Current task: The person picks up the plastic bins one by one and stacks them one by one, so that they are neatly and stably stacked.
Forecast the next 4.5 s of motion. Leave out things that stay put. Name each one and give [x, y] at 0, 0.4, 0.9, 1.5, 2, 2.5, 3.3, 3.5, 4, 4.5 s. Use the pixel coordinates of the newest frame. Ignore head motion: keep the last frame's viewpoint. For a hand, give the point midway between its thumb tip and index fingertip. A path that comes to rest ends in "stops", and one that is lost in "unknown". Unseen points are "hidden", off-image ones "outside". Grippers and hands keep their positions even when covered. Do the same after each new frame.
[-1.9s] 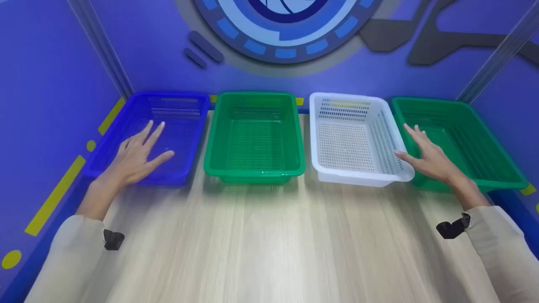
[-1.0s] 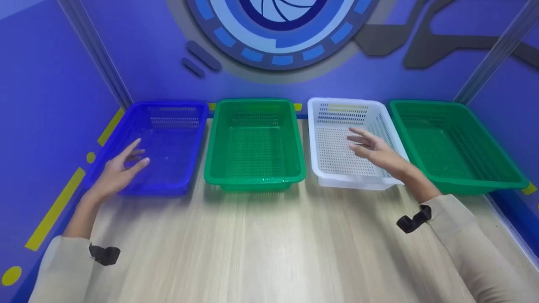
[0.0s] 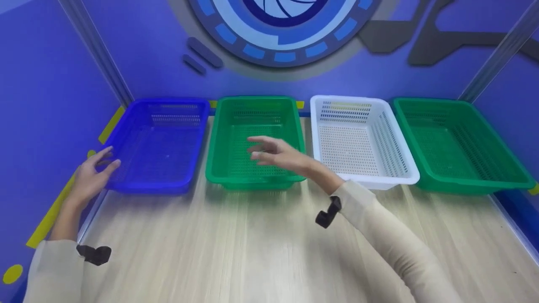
blue plastic bin: [160, 145] [160, 145] [153, 146] [148, 150] [145, 142] [153, 120] [220, 114] [234, 115] [255, 119] [258, 124]
left hand: [119, 156] [97, 159] [95, 171] [93, 180] [88, 177] [94, 160] [167, 146] [182, 145] [206, 147] [214, 148]
right hand: [254, 151] [210, 166] [197, 177] [195, 177] [197, 164] [214, 151] [286, 141] [299, 142] [315, 141] [314, 146]

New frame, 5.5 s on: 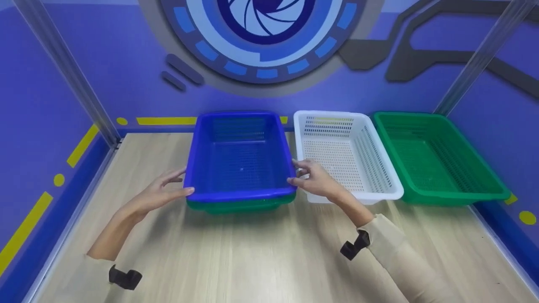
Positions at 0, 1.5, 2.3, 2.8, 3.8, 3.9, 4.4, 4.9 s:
left hand: [194, 182] [196, 159] [282, 158] [308, 159] [312, 165] [312, 166] [311, 165] [311, 160]
right hand: [292, 174] [333, 159] [389, 157] [396, 159] [391, 163] [391, 166] [397, 170] [401, 169]

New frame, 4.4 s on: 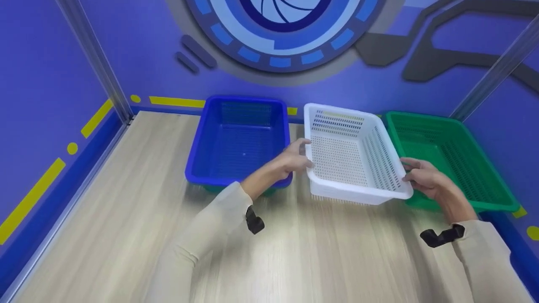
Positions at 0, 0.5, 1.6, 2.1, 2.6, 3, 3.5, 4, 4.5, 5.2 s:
white perforated plastic bin: [352, 152] [355, 152] [360, 132] [353, 129] [341, 128] [321, 121] [293, 120] [268, 117] [251, 121] [247, 137]
left hand: [314, 157] [314, 153] [313, 143] [302, 135] [289, 131] [266, 124] [239, 131] [214, 131] [201, 132] [201, 145]
right hand: [402, 171] [407, 171] [422, 154] [417, 151] [408, 149] [386, 144] [354, 138] [329, 134] [307, 138] [299, 151]

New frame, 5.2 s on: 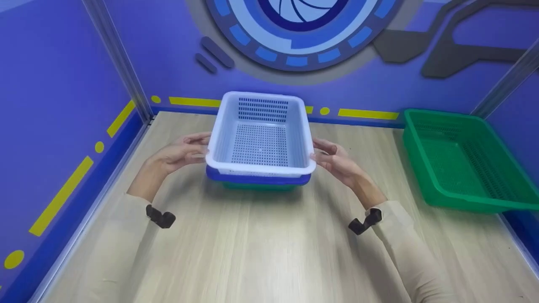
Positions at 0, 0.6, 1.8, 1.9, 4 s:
left hand: [216, 145] [217, 150] [218, 150] [218, 147] [427, 187]
right hand: [313, 151] [310, 157] [318, 159] [326, 158] outside

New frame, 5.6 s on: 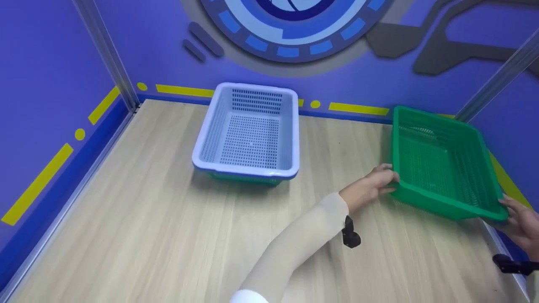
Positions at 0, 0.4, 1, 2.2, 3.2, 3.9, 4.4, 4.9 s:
green plastic bin: [444, 163] [442, 162] [452, 144] [429, 123] [373, 107] [323, 101] [286, 96] [270, 97]
left hand: [397, 176] [394, 173] [399, 162] [372, 139] [311, 115] [262, 101] [226, 101] [213, 105]

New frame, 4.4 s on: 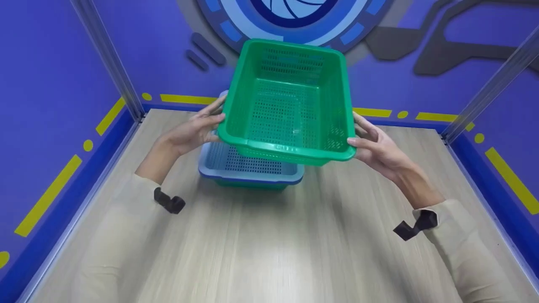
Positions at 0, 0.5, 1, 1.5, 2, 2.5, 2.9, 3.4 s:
white perforated plastic bin: [248, 162] [248, 162] [248, 162] [248, 162] [248, 162] [248, 162] [246, 176] hidden
green plastic bin: [288, 102] [272, 103] [263, 114] [257, 126] [255, 130] [253, 135] [254, 135] hidden
left hand: [230, 108] [216, 113] [210, 121] [208, 133] [209, 141] [207, 150] [208, 150] unknown
right hand: [351, 129] [333, 128] [320, 136] [311, 143] [306, 150] [303, 155] [304, 156] unknown

